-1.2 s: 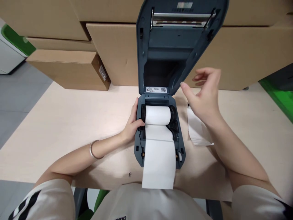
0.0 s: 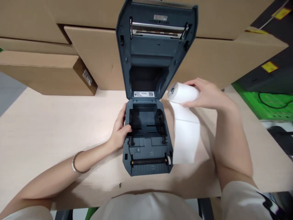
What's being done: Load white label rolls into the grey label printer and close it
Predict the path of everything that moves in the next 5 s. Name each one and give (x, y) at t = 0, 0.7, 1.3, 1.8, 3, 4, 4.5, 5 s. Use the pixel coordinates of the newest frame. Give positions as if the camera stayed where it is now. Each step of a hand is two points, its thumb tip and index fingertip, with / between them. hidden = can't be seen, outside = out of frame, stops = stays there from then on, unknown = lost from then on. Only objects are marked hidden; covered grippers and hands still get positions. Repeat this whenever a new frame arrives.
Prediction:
grey label printer's hinged lid: (155, 49) (155, 49) (155, 49) (155, 49) (155, 49) (156, 131) (153, 135) (171, 70)
large white label roll: (184, 94) (169, 104) stops
small white label roll: (189, 105) (181, 109) (203, 127) (141, 120) (145, 121) stops
left hand: (131, 127)/(127, 103) (131, 128)/(128, 103) (132, 128)/(128, 103) (132, 129)/(128, 104) (136, 123)/(130, 102) (119, 111)/(130, 102) unknown
right hand: (181, 103)/(182, 87) (179, 113)/(175, 104) (200, 133)/(186, 126) (147, 124)/(138, 118) (160, 140)/(161, 142) (173, 99)/(158, 95) (171, 121)/(155, 101) (166, 95)/(166, 90)

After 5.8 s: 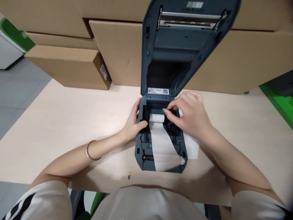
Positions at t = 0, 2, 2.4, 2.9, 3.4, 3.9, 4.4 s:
large white label roll: hidden (181, 102) (212, 106) (164, 105) (163, 106) (160, 116) (160, 116)
right hand: (166, 106)/(168, 109) (179, 109)/(175, 101) (201, 120)/(197, 96) (163, 116)/(160, 95) (163, 114)/(157, 94) (161, 122)/(156, 108) (159, 178)/(151, 143)

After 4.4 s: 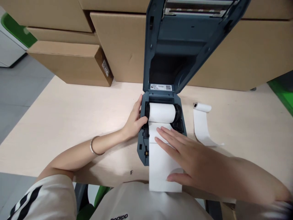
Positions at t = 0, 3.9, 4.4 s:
grey label printer's hinged lid: (185, 35) (169, 128) (171, 128)
left hand: (149, 118)/(143, 93) (138, 136)/(146, 97) (142, 134)/(156, 104)
right hand: (161, 173)/(153, 139) (190, 127)/(166, 108) (189, 121)/(166, 107)

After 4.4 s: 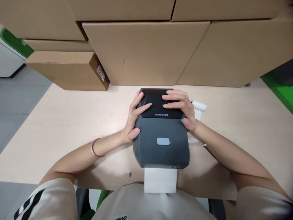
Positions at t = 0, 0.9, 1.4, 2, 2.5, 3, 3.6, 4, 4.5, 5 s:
grey label printer's hinged lid: (163, 128) (169, 121) (173, 116) (189, 63) (172, 40) (170, 41) stops
large white label roll: hidden hidden hidden (157, 113) (157, 113) (157, 113) (157, 114) (157, 114) (171, 107) (200, 89)
left hand: (137, 135)/(149, 106) (124, 110)/(133, 85) (125, 110)/(133, 111) (141, 119)/(137, 93) (147, 122)/(139, 91) unknown
right hand: (182, 120)/(160, 108) (187, 89)/(164, 91) (191, 78)/(167, 80) (177, 92)/(173, 92) (174, 84)/(170, 88) (174, 89)/(178, 94) (158, 120)/(155, 102) (158, 121)/(153, 106) (168, 119)/(167, 97) (194, 99)/(197, 81)

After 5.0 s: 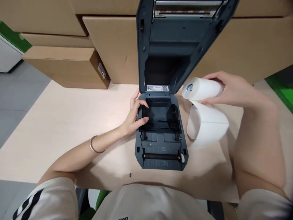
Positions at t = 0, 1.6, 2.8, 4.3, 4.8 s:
large white label roll: (203, 90) (186, 103) stops
small white label roll: hidden (245, 131) (155, 120) (158, 115) (158, 115)
left hand: (149, 121)/(146, 109) (150, 118)/(145, 111) (150, 116)/(146, 110) (153, 119)/(154, 101) (151, 120)/(133, 86)
right hand: (197, 100)/(200, 82) (244, 127)/(219, 122) (164, 150)/(153, 142) (194, 114)/(195, 120) (185, 88)/(186, 60)

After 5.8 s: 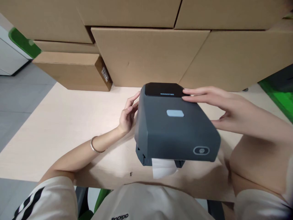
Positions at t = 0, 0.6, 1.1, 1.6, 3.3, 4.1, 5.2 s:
grey label printer's hinged lid: (175, 119) (164, 127) (178, 103) (191, 80) (175, 46) stops
small white label roll: (158, 115) (158, 115) (158, 115) (158, 115) (156, 115) (214, 99) hidden
left hand: (133, 107)/(142, 92) (144, 114)/(142, 93) unknown
right hand: (194, 116)/(178, 100) (191, 126)/(174, 126) unknown

